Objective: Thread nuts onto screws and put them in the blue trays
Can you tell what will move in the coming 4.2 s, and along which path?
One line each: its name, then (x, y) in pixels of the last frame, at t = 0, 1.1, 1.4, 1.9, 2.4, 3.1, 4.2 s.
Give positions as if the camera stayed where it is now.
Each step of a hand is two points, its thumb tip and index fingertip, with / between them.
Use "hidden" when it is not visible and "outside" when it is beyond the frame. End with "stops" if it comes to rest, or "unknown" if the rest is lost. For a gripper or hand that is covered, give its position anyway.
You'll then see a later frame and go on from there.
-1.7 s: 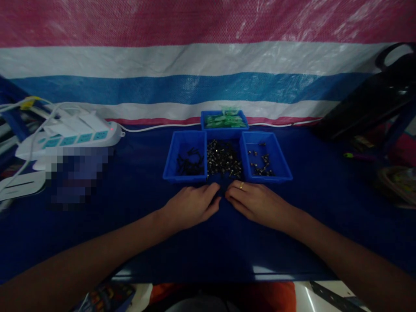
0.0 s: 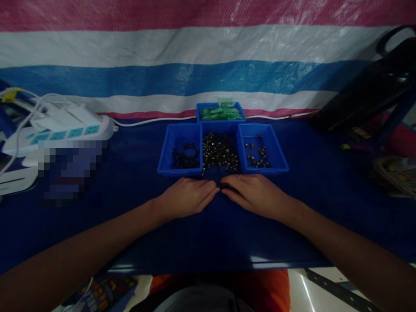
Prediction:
left hand: (217, 192)/(209, 195) (217, 195)/(210, 195) (218, 197)/(209, 196) (215, 197)/(219, 191) stops
right hand: (226, 192)/(222, 188) (226, 192)/(224, 189) (226, 193)/(225, 192) (226, 194)/(231, 196) (225, 195)/(229, 195) (224, 203)/(226, 197) (229, 192)/(229, 190)

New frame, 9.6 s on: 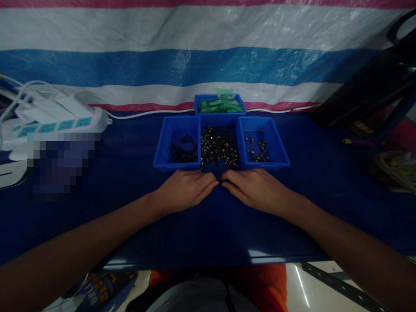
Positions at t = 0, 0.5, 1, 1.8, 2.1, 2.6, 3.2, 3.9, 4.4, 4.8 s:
small black screw: (220, 182) (219, 182) (219, 182) (219, 185) (218, 184) (219, 183) (219, 182) (220, 185) (220, 187) (217, 191)
left hand: (215, 187)/(209, 186) (215, 185)/(207, 187) (216, 187)/(208, 188) (215, 188)/(205, 191) (217, 190)/(207, 191) (215, 188)/(208, 189) (216, 189)/(216, 183) (212, 190)/(219, 185) (212, 194)/(216, 191) (212, 193)/(215, 193)
right hand: (226, 186)/(226, 184) (226, 187)/(226, 180) (227, 186)/(225, 182) (223, 193)/(225, 187) (225, 188)/(225, 187) (225, 186)/(228, 184) (225, 186)/(227, 186) (224, 190)/(230, 192) (224, 194)/(226, 193) (223, 196)/(227, 194)

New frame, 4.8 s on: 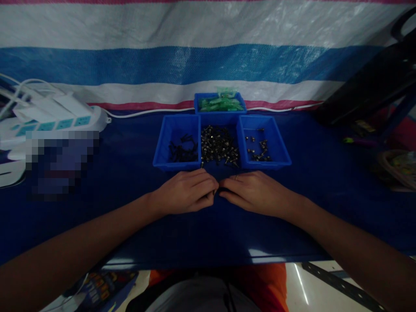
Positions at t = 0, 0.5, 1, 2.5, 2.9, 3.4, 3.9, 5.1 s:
left hand: (213, 192)/(216, 192) (216, 192)/(218, 188) (214, 189)/(213, 186) (213, 191)/(213, 190) (215, 192)/(212, 191) (214, 191)/(213, 189) (216, 192)/(220, 181) (216, 193)/(216, 189)
right hand: (223, 196)/(228, 193) (223, 192)/(229, 193) (226, 187)/(228, 189) (227, 189)/(232, 191) (224, 195)/(229, 194) (227, 190)/(231, 192) (226, 188)/(229, 191) (244, 238)/(239, 220)

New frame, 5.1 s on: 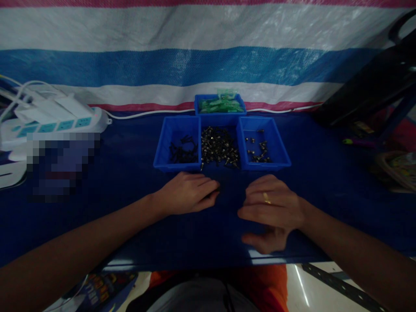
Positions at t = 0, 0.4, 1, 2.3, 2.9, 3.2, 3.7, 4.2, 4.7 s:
left hand: (216, 195)/(216, 191) (215, 194)/(209, 194) (214, 189)/(213, 185) (214, 190)/(210, 188) (202, 174)/(192, 171) (202, 182)/(207, 163) (201, 181)/(207, 171) (216, 197)/(213, 194) (218, 194)/(214, 192)
right hand: (244, 240)/(239, 222) (228, 194)/(219, 190) (226, 188)/(226, 185) (226, 190)/(220, 174) (225, 192)/(218, 184) (227, 192)/(219, 185) (227, 192)/(219, 186) (227, 192)/(222, 188) (225, 191)/(223, 194)

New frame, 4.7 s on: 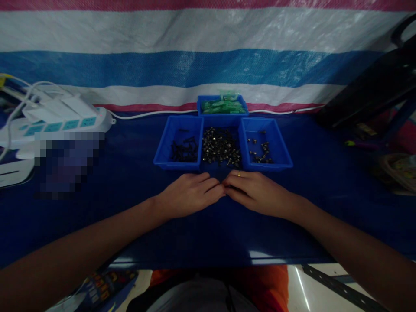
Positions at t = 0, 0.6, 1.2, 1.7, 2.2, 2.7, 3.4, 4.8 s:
right hand: (227, 191)/(225, 193) (231, 191)/(225, 190) (231, 191)/(229, 191) (226, 194)/(224, 183) (226, 190)/(226, 192) stops

